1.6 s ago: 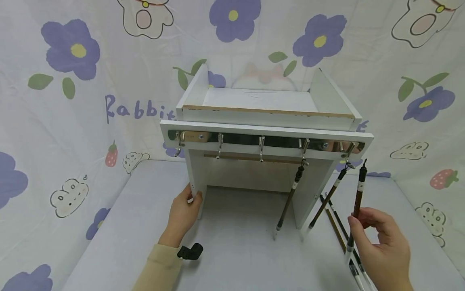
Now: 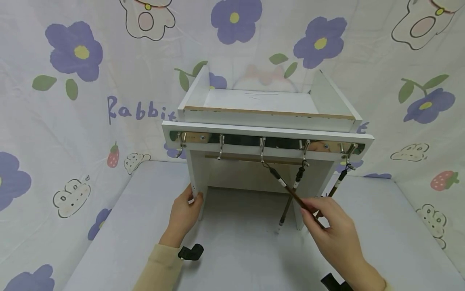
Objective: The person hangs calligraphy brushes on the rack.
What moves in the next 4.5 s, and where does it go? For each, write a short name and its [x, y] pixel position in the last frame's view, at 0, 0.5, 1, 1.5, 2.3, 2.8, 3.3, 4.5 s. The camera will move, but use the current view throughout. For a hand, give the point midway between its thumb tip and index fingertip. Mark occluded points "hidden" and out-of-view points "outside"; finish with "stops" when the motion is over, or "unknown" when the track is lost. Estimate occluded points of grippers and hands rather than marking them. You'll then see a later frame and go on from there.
reddish-brown calligraphy brush: [303, 206] [298, 201] [300, 202] [296, 206] [273, 206] [261, 204] [256, 201] [255, 200]
right hand: [299, 201] [296, 198] [298, 201] [294, 204] [274, 218] [259, 213] [252, 207] [267, 209]

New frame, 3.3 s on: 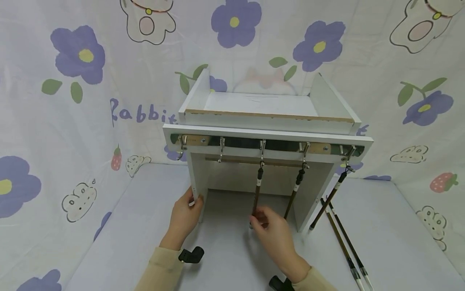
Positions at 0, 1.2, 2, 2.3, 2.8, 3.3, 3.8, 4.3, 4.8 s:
right hand: [253, 209] [267, 211] [307, 218] [320, 220] [337, 220] [344, 224] [343, 230] stops

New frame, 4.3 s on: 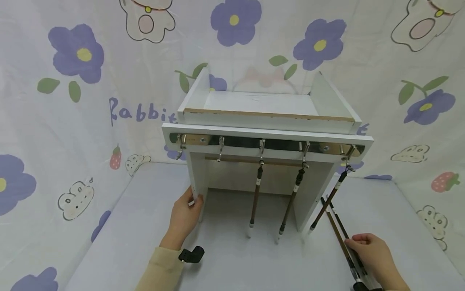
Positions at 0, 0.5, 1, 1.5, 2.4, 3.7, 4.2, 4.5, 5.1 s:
dark brown calligraphy brush: [349, 242] [351, 241] [355, 238] [359, 229] [376, 208] [358, 212] [320, 214] [298, 212] [271, 207]
right hand: [342, 231] [343, 231] [347, 230] [350, 224] [363, 207] [348, 210] [317, 214] [300, 213] [276, 210]

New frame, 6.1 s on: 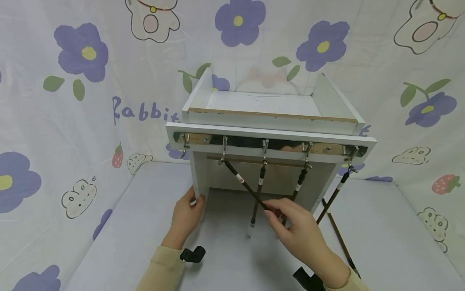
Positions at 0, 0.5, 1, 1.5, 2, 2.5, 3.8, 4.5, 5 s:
dark brown calligraphy brush: [261, 203] [259, 201] [263, 200] [261, 201] [264, 200] [263, 200] [268, 197] [258, 207] [241, 206]
right hand: [265, 204] [267, 203] [269, 203] [269, 203] [271, 202] [271, 201] [276, 199] [264, 211] [248, 219]

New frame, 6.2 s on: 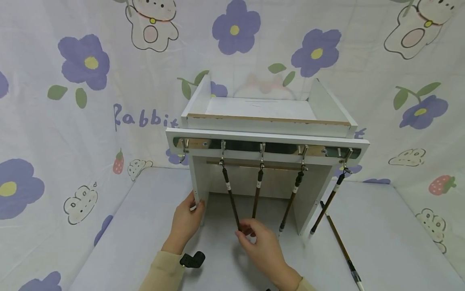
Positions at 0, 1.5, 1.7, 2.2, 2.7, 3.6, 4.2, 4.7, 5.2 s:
dark brown calligraphy brush: [234, 207] [224, 201] stops
light brown calligraphy brush: [344, 250] [344, 250] [344, 250] [344, 250] [344, 250] [344, 250] [340, 245] [340, 245] [353, 236]
right hand: [241, 222] [298, 222] [301, 222] [309, 222] [326, 222] [336, 233] [337, 240] [339, 241] [351, 234]

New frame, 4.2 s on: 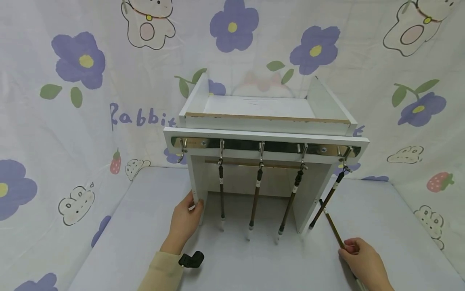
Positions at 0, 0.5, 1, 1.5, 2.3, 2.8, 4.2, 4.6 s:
light brown calligraphy brush: [343, 247] [343, 247] [357, 237] [357, 234] [362, 232] [362, 216] hidden [308, 219]
right hand: [336, 238] [339, 239] [350, 232] [351, 230] [353, 226] [359, 217] [337, 209] [317, 216]

